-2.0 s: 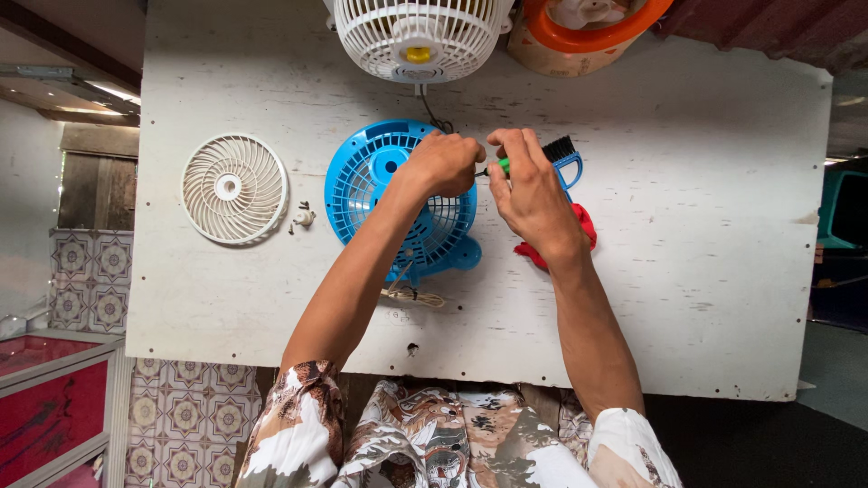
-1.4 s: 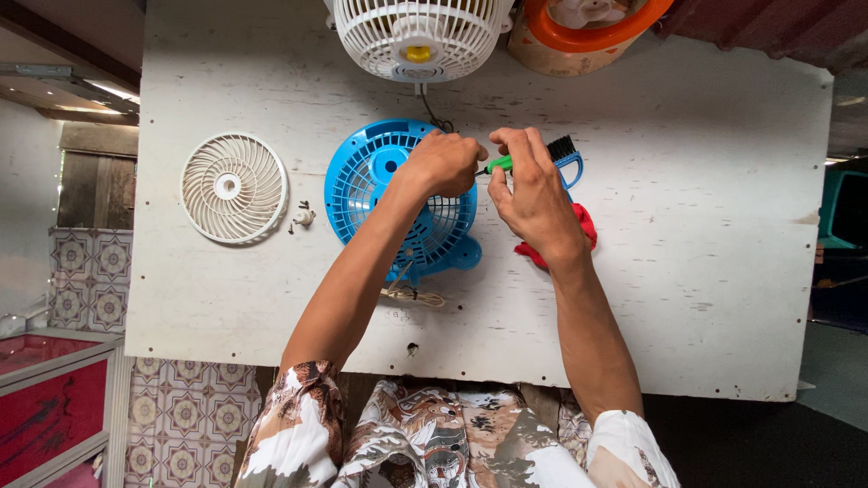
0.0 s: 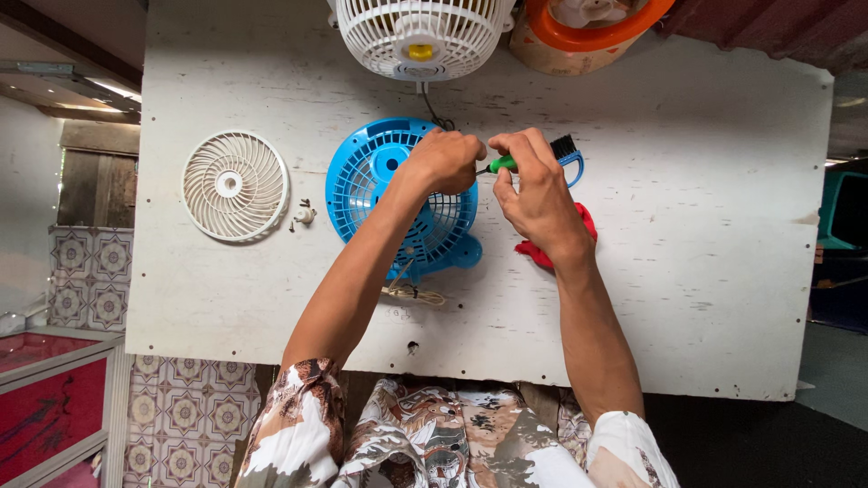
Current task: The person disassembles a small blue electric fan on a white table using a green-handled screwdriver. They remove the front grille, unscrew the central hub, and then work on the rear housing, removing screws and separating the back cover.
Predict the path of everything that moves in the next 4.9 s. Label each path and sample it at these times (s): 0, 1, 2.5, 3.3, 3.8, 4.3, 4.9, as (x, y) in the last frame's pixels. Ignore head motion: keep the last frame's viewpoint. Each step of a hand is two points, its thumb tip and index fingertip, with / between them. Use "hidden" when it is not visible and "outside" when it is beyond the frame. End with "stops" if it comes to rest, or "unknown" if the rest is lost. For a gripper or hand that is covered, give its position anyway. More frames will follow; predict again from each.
green-handled screwdriver: (500, 164) (500, 163) (508, 162) (465, 131) (289, 180) (275, 202) (289, 181)
left hand: (458, 169)/(478, 160) (459, 170)/(479, 157) (471, 169)/(480, 161) (429, 144)/(433, 131) (302, 183)/(307, 178) (303, 204)/(302, 199) (307, 192)/(305, 180)
right hand: (499, 171)/(492, 143) (499, 170)/(489, 144) (513, 171)/(499, 132) (475, 136)/(472, 87) (298, 186)/(272, 157) (276, 205)/(270, 191) (294, 172)/(295, 144)

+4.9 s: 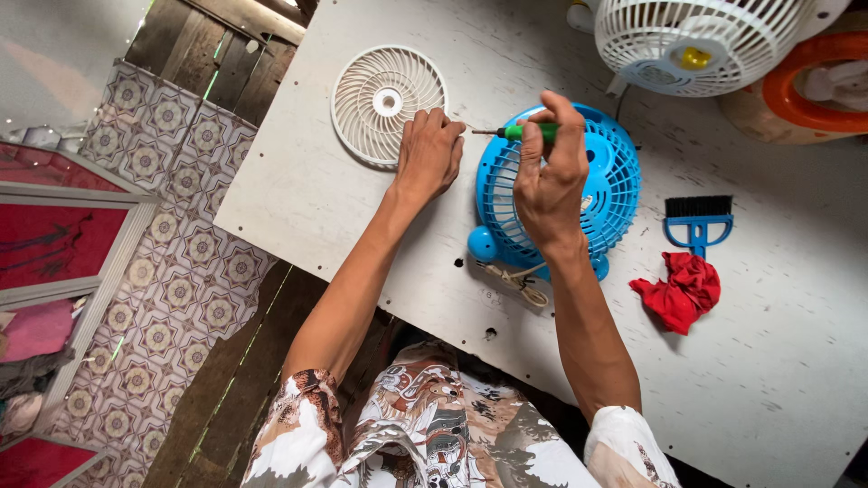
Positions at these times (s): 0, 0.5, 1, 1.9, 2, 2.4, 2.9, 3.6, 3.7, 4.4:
green-handled screwdriver: (513, 131) (730, 158) (712, 180) (725, 183) (722, 181) (720, 180) (740, 188) (715, 186) (714, 186) (673, 200)
blue fan rear housing with grille and cord: (559, 190) (557, 188) (557, 182) (563, 177) (560, 178) (561, 178) (570, 175) (562, 177) stops
left hand: (460, 141)/(462, 129) (545, 132)/(522, 108) (540, 135)/(502, 116) (553, 136)/(511, 115) (552, 134)/(510, 116) (550, 135)/(515, 115) (560, 133)/(525, 104) (526, 122)/(511, 104) (523, 120)/(512, 105) (510, 116)/(517, 109)
right hand: (527, 125)/(543, 97) (664, 154)/(685, 166) (658, 190)/(672, 174) (671, 195)/(696, 182) (670, 194)/(694, 180) (676, 193)/(696, 177) (695, 204)/(714, 191) (682, 203)/(697, 191) (680, 203)/(694, 191) (636, 216)/(636, 202)

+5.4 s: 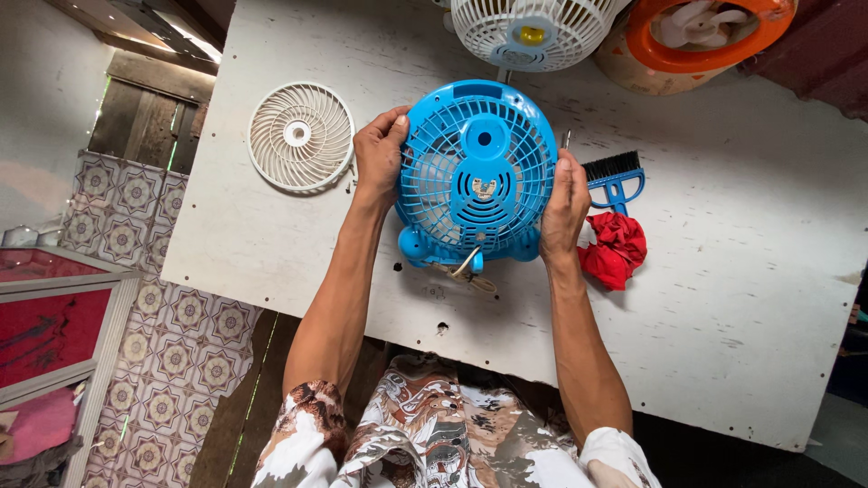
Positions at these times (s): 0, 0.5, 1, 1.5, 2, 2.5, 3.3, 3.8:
blue fan rear housing with grille and cord: (477, 167) (473, 163) (473, 170) (480, 176) (481, 179) (460, 176) (380, 168) (369, 170)
blue fan front frame ring: hidden hidden hidden hidden (456, 174) (394, 151) (319, 140) (319, 139)
left hand: (404, 117)/(415, 110) (399, 114)/(407, 105) (397, 121)/(407, 115) (388, 156)/(379, 144) (381, 158)/(382, 146) (318, 137)/(320, 122) (241, 145)/(242, 133) (239, 143)/(238, 134)
right hand: (566, 164)/(555, 152) (559, 160)/(550, 145) (554, 156)/(549, 142) (563, 164)/(556, 152) (563, 163)/(554, 151) (540, 158)/(531, 146) (449, 134)/(440, 124) (436, 136)/(427, 128)

